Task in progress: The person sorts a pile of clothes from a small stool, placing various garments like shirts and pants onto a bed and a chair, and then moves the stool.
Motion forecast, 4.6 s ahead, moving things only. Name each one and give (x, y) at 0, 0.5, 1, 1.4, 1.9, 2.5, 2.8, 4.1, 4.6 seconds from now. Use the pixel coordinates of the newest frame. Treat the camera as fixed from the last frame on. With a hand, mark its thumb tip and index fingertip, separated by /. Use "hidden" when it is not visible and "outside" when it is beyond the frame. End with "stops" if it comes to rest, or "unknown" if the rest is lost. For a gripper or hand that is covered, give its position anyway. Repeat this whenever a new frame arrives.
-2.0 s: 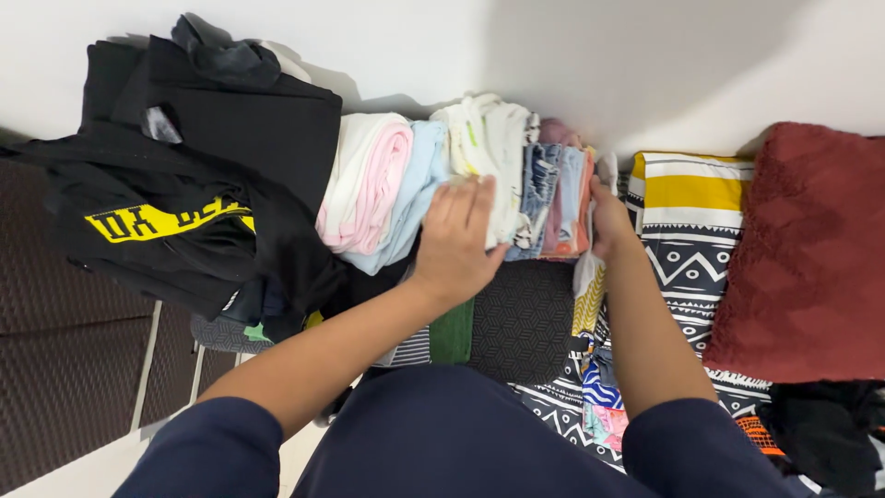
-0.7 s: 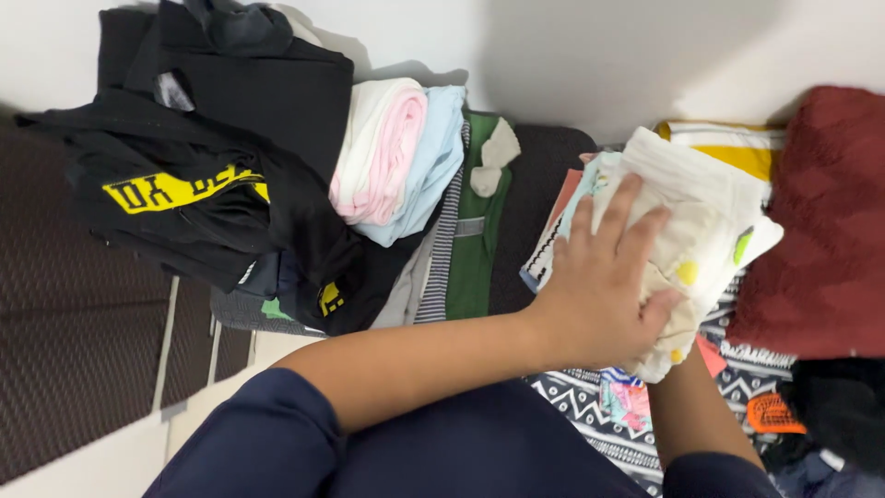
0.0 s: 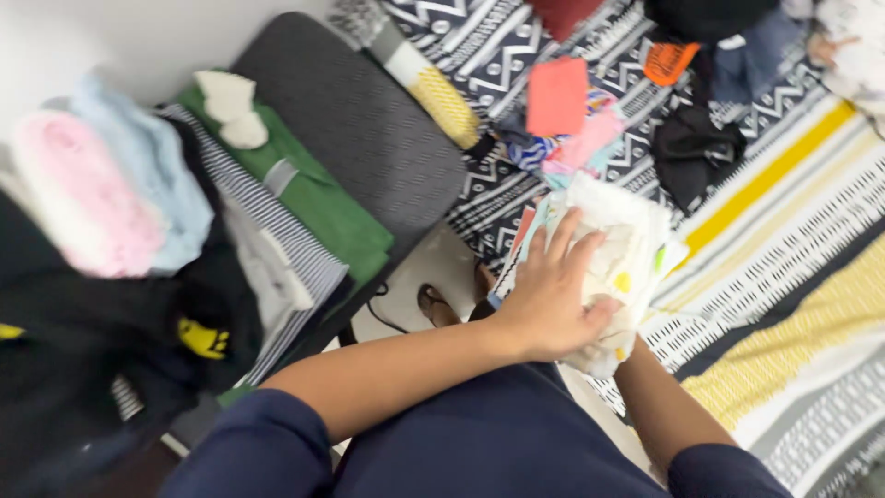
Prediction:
stack of folded baby clothes: (602, 270) (586, 248) (581, 209) (738, 95) (670, 23) (640, 17) stops
long white sock: hidden hidden hidden hidden (669, 101) (669, 171) (641, 177) stops
cream baby socks: (232, 108) (232, 108) (232, 108) (232, 108) (232, 108) (232, 108) (232, 108) (570, 200) (636, 45)
left hand: (609, 306)/(593, 231) (606, 266)/(589, 214) (606, 240)/(570, 194) (733, 124)/(742, 58) (665, 13)/outside (683, 86)/(697, 53) (629, 177)/(638, 161) (568, 222)/(565, 216) (588, 204)/(587, 192)
right hand: (609, 287)/(583, 221) (606, 235)/(572, 234) (586, 166)/(553, 170) (732, 101)/(697, 90) (684, 84)/(668, 93) (669, 167)/(683, 167) (605, 190)/(597, 187) (562, 193)/(553, 196) (650, 45)/(640, 42)

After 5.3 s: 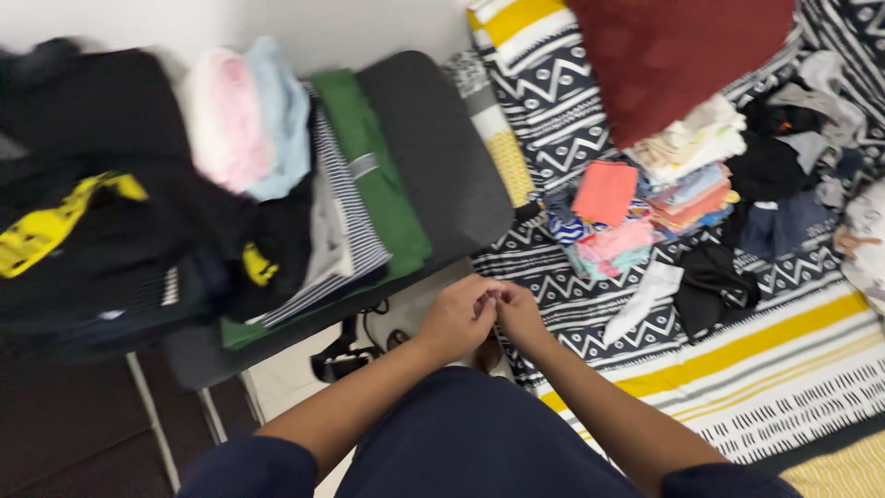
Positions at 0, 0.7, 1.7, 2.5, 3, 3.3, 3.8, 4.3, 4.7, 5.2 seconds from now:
black garment with yellow lettered band: (76, 228) (76, 228) (318, 225) (584, 330) (846, 140) stops
small dark sock bundle: hidden (64, 76) (64, 76) (64, 76) (64, 76) (64, 76) (64, 76) (150, 24) (313, 247) (562, 305)
left hand: (490, 303)/(499, 290) (136, 264)/(66, 240) (237, 268)/(211, 239) (572, 344)/(584, 332) (647, 286)/(661, 272) (548, 261)/(545, 257) (291, 243)/(292, 226) (242, 273)/(246, 259) (322, 231)/(327, 234) (570, 275)/(557, 269)
right hand: (488, 291)/(478, 291) (269, 186)/(261, 161) (315, 212)/(305, 199) (596, 313)/(593, 308) (670, 237)/(653, 232) (536, 231)/(516, 247) (273, 131)/(262, 111) (156, 29)/(134, 1) (336, 234)/(317, 204) (558, 302)/(551, 298)

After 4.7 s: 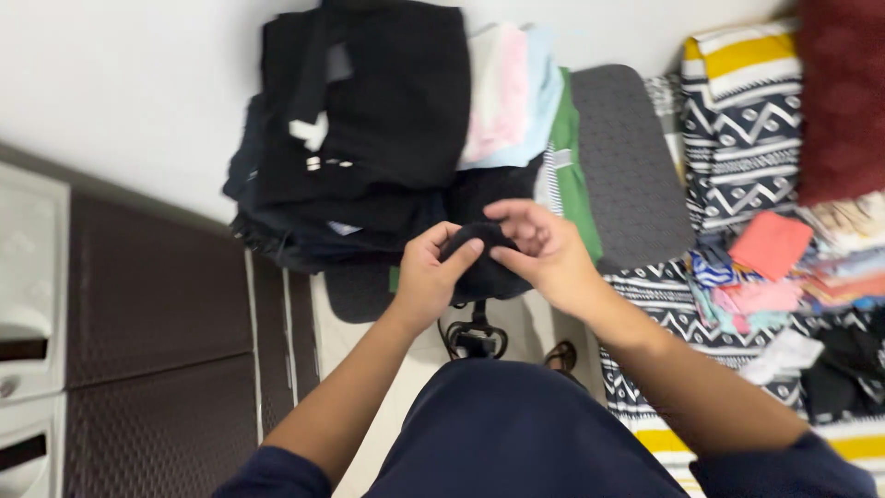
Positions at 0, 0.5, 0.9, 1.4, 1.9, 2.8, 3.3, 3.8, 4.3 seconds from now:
small dark sock bundle: (484, 260) (666, 384) (798, 413) hidden hidden hidden hidden hidden hidden
stack of folded black shirts: (362, 111) (362, 111) (362, 111) (362, 111) (362, 111) (375, 138) (369, 154) (354, 159) (371, 155)
left hand: (478, 241)/(477, 244) (680, 356)/(660, 341) (788, 450)/(779, 430) (830, 473)/(820, 452) (608, 320)/(608, 288) (361, 159)/(345, 138) (400, 256)/(391, 200) (418, 223)/(374, 188) (337, 199)/(312, 201)
right hand: (497, 251)/(489, 215) (652, 376)/(644, 368) (802, 416)/(791, 407) (768, 374)/(750, 359) (593, 289)/(578, 283) (452, 103)/(434, 129) (458, 200)/(445, 190) (454, 208)/(442, 212) (447, 196)/(437, 194)

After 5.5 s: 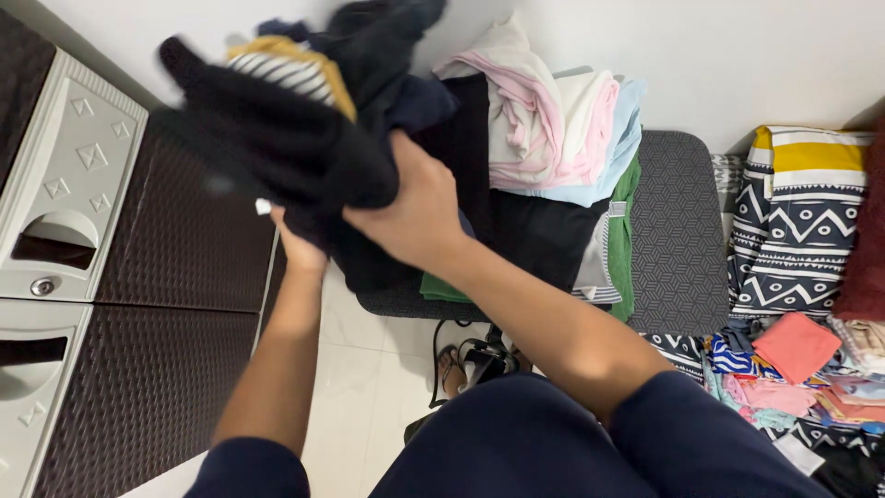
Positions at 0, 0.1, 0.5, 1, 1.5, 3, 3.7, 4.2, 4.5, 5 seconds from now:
stack of folded black shirts: (297, 125) (270, 164) (337, 288) (650, 446) outside outside stops
stack of folded black and blue pants: (449, 152) (449, 152) (449, 152) (449, 152) (449, 152) (449, 152) (459, 209) (467, 224) (469, 218) (475, 216)
left hand: (321, 195)/(288, 166) (284, 220)/(295, 189) (341, 252)/(367, 244) (585, 311)/(604, 315) outside (489, 307)/(489, 289) (447, 193)/(417, 181) (360, 147)/(355, 146) (472, 201)/(432, 179) (448, 195)/(425, 183)
right hand: (348, 202)/(378, 153) (342, 234)/(368, 172) (476, 377)/(477, 269) outside outside (549, 312)/(549, 289) (435, 260)/(437, 212) (471, 229)/(470, 205) (461, 213)/(463, 201) (478, 236)/(479, 200)

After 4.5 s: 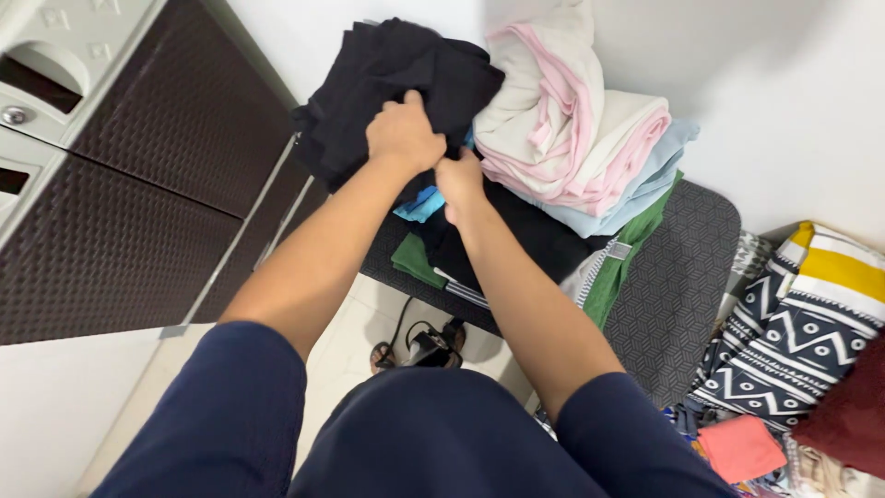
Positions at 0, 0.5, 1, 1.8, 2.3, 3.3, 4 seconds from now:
stack of folded black and blue pants: (398, 111) (401, 104) (401, 108) (389, 118) (387, 171) (356, 178) (314, 153)
left hand: (444, 139)/(412, 101) (421, 121)/(405, 104) (404, 118)/(394, 103) (396, 112)/(388, 120) (294, 105)/(312, 114) (319, 98)/(347, 119) (338, 88)/(363, 115)
right hand: (433, 152)/(442, 144) (441, 180)/(455, 145) (429, 174)/(464, 143) (443, 119)/(443, 129) (402, 129)/(421, 148) (365, 152)/(393, 155) (301, 117)/(365, 108)

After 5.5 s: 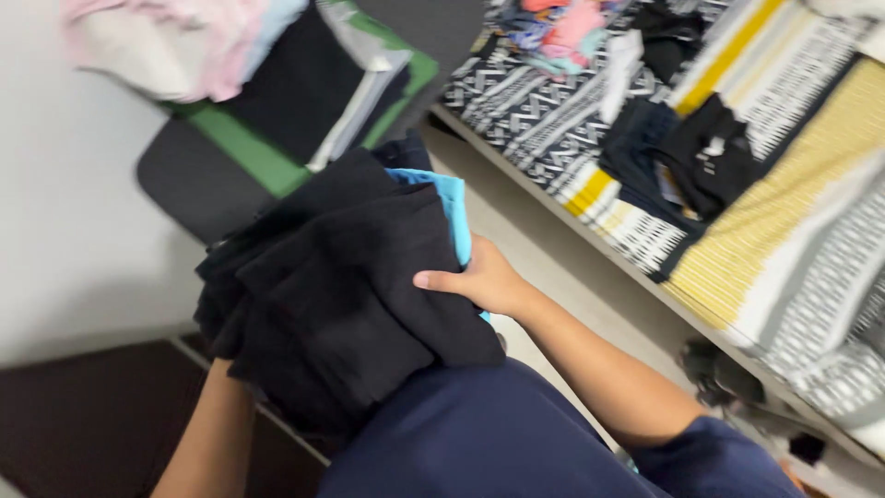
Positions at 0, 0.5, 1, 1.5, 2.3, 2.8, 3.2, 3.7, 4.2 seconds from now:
stack of folded black and blue pants: (353, 290) (564, 272) (642, 211) (797, 98) (747, 89) (747, 89) (747, 89) (747, 89) hidden
left hand: (253, 253)/(299, 245) (544, 200)/(565, 221) (633, 121)/(641, 144) outside/(788, 27) (712, 153)/(695, 160) (633, 198)/(623, 209) (505, 196)/(486, 181) (254, 155)/(195, 142) (160, 91)/(87, 30)
right hand: (421, 282)/(418, 243) (736, 313)/(712, 296) (824, 190)/(790, 197) outside (731, 197)/(717, 197) (655, 147)/(644, 152) (538, 180)/(532, 184) (431, 122)/(426, 132) (413, 77)/(407, 86)

